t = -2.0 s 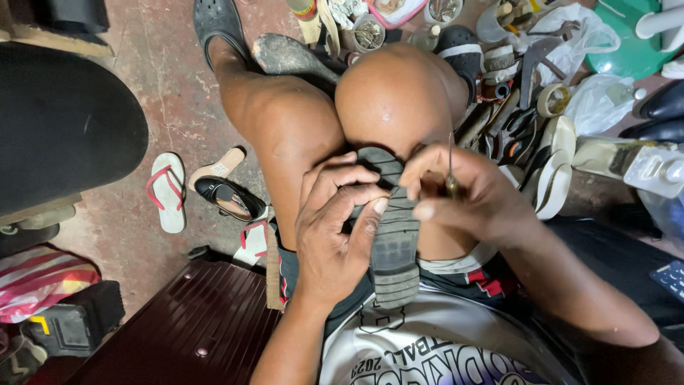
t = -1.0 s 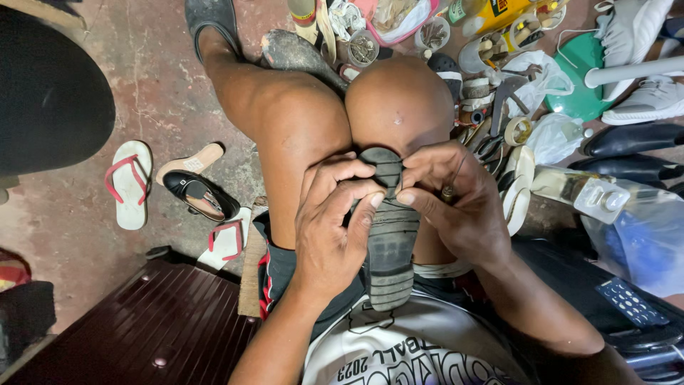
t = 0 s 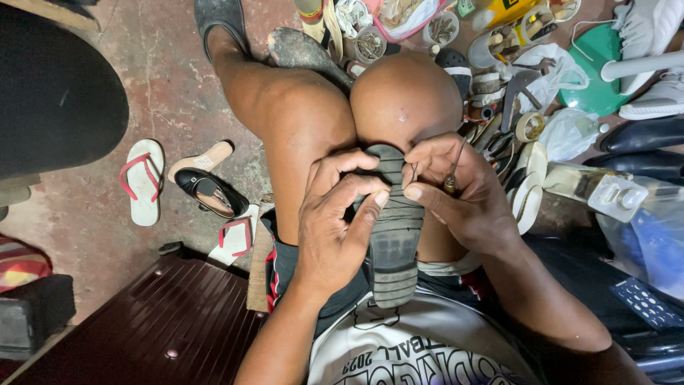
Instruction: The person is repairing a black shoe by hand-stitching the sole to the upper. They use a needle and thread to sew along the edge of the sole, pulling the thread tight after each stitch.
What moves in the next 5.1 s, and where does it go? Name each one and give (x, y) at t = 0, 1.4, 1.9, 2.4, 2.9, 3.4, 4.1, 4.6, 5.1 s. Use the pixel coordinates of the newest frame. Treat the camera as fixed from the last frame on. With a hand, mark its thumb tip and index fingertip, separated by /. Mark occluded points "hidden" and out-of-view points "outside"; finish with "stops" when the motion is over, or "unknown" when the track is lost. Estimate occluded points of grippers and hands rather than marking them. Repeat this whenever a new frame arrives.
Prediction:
black buckle shoe with ridged sole: (394, 228) (398, 237) (380, 240) (359, 243) (396, 236) (398, 226) (394, 227) (423, 237) (419, 234)
stitching awl: (451, 181) (444, 192) hidden hidden hidden hidden (458, 210) hidden hidden
black thread: (411, 174) hidden hidden hidden hidden (433, 170) (440, 167) hidden hidden
left hand: (380, 199)/(383, 189) (386, 199)/(386, 192) (356, 210)/(357, 186) (348, 229)/(357, 184) (414, 246)/(381, 161) (416, 245)/(375, 158) (346, 199)/(333, 171) (398, 229)/(397, 193) (381, 231)/(374, 200)

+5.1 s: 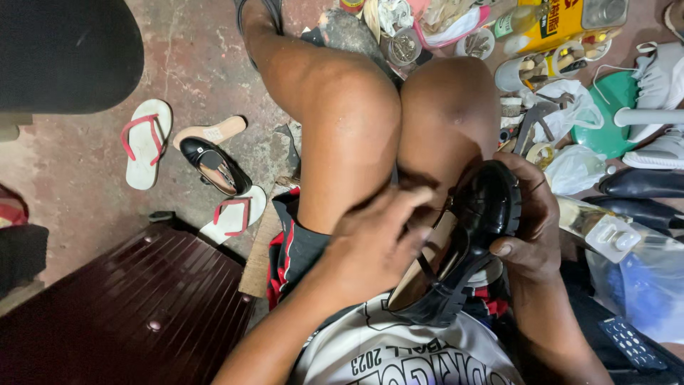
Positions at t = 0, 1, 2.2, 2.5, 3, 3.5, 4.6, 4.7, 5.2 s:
black buckle shoe with ridged sole: (462, 244) (440, 229) (435, 236) (438, 227) (432, 234) (433, 235) (430, 231) (429, 231) (420, 235)
stitching awl: hidden (484, 214) (526, 227) (478, 199) (477, 206) (468, 212) (518, 163) (517, 164) hidden
black thread: hidden (342, 222) (351, 181) (479, 180) (484, 182) (485, 171) (494, 155) (492, 154) (501, 159)
left hand: (425, 234)/(422, 201) (311, 223)/(286, 251) (411, 230)/(401, 238) (408, 213)/(426, 212) (411, 224)/(405, 225) (420, 228)/(421, 202) (422, 210)/(428, 208) (418, 210)/(425, 206) (378, 207)/(385, 193)
right hand: (496, 248)/(498, 162) (424, 240)/(456, 161) (490, 272)/(511, 160) (446, 255)/(472, 183) (457, 255)/(474, 216) (467, 224)/(466, 208) (496, 166)/(500, 191) (493, 166)/(498, 190) (494, 189)/(489, 207)

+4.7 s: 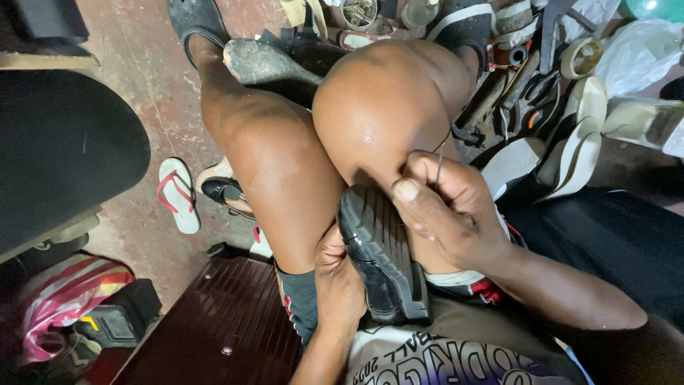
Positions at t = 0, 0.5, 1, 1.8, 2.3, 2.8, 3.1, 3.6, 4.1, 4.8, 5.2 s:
black buckle shoe with ridged sole: (384, 255) (380, 258) (351, 269) (338, 266) (360, 270) (353, 275) (347, 280) (377, 250) (385, 247) (378, 239) (391, 237)
stitching awl: (438, 176) hidden hidden hidden (373, 312) (359, 308) (367, 300) hidden hidden hidden hidden
black thread: (444, 141) (440, 164) (403, 199) stops
left hand: (368, 235)/(377, 228) (319, 251)/(338, 221) (318, 288)/(350, 244) (258, 292)/(314, 233) (276, 322)/(331, 236) (288, 340)/(331, 264) (313, 356)/(341, 268) (366, 271)/(373, 258) (389, 265)/(384, 244) (377, 260)/(373, 240) (346, 267)/(338, 257)
right hand: (408, 189)/(425, 211) (408, 221)/(413, 238) (401, 306)/(412, 326) (549, 311)/(546, 309) (413, 329)/(384, 310) (395, 326)/(361, 307) (408, 324)/(375, 301) (450, 283)/(422, 260) (467, 279)/(431, 257) (437, 260)/(421, 255) (463, 244)/(457, 244)

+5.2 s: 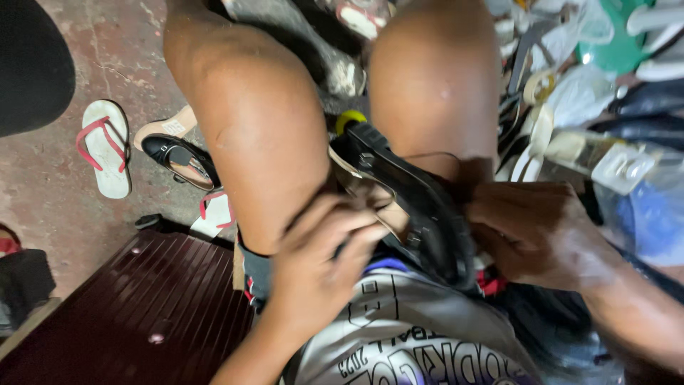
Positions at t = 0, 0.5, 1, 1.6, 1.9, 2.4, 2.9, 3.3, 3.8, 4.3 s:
black buckle shoe with ridged sole: (411, 209) (427, 204) (424, 218) (408, 216) (406, 216) (409, 219) (410, 219) (411, 218) (405, 214) (410, 233)
black thread: (438, 155) (438, 155) (438, 155) (454, 169) (446, 164) (445, 165) (446, 165) (446, 168) (444, 162) (440, 165)
left hand: (364, 234)/(360, 221) (307, 263)/(314, 234) (387, 254)/(380, 246) (396, 229)/(405, 226) (392, 236)/(402, 225) (395, 236)/(404, 227) (398, 239)/(405, 232) (398, 244)/(399, 235) (396, 240)/(405, 238) (403, 275)/(395, 244)
right hand: (475, 224)/(474, 223) (498, 213)/(497, 208) (487, 218)/(486, 213) (478, 240)/(465, 231) (473, 248)/(460, 228) (466, 261)/(466, 235) (464, 259)/(467, 233) (465, 259)/(469, 236) (453, 247)/(485, 226) (485, 233)/(513, 232)

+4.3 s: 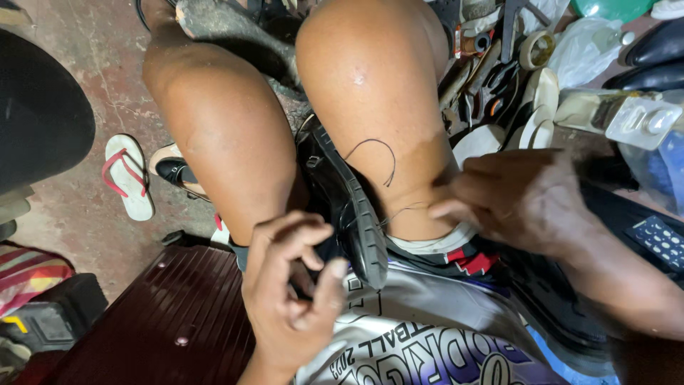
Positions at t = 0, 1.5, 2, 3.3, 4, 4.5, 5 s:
stitching awl: hidden (397, 245) (367, 236) (400, 231) (392, 247) (386, 258) (390, 248)
black thread: (378, 144) (373, 143) (373, 142) (351, 156) (417, 188) (427, 183) (422, 180)
left hand: (342, 254)/(326, 225) (312, 252)/(297, 207) (297, 248)/(285, 195) (383, 272)/(362, 179) (391, 277)/(353, 166) (377, 273)/(341, 178) (347, 235)/(330, 210)
right hand: (441, 207)/(472, 202) (376, 249)/(377, 242) (372, 241)/(361, 224) (378, 253)/(377, 238) (452, 232)/(428, 191) (402, 250)/(374, 217) (373, 292)/(368, 194)

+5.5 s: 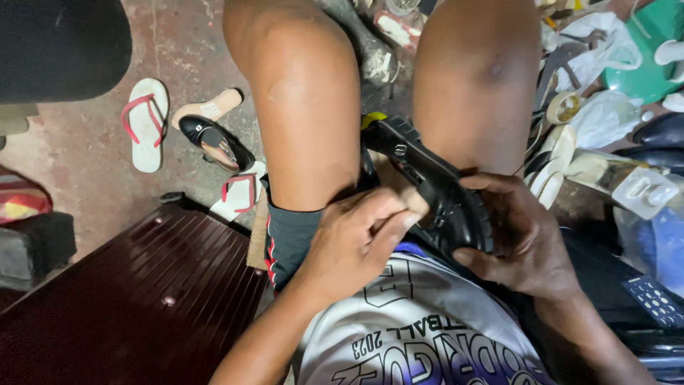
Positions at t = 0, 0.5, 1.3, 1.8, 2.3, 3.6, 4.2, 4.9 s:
black buckle shoe with ridged sole: (430, 190) (419, 179) (443, 189) (421, 190) (430, 180) (423, 189) (429, 176) (409, 194)
stitching awl: (462, 222) (466, 214) (502, 227) (490, 213) (480, 200) (540, 161) (490, 199) (425, 249)
black thread: (421, 191) (347, 205) (523, 171) (509, 170) (522, 162) (532, 142) (564, 137) (547, 171)
left hand: (411, 220)/(406, 210) (280, 209)/(243, 245) (432, 214)/(432, 201) (422, 213)/(419, 220) (416, 220)/(428, 192) (423, 217)/(383, 210) (449, 228)/(442, 204) (358, 254)/(393, 202)
right hand: (455, 255)/(468, 183) (424, 254)/(440, 175) (459, 273)/(476, 186) (497, 286)/(505, 174) (468, 267)/(478, 208) (527, 168)/(524, 198) (586, 187)/(535, 214) (454, 278)/(444, 246)

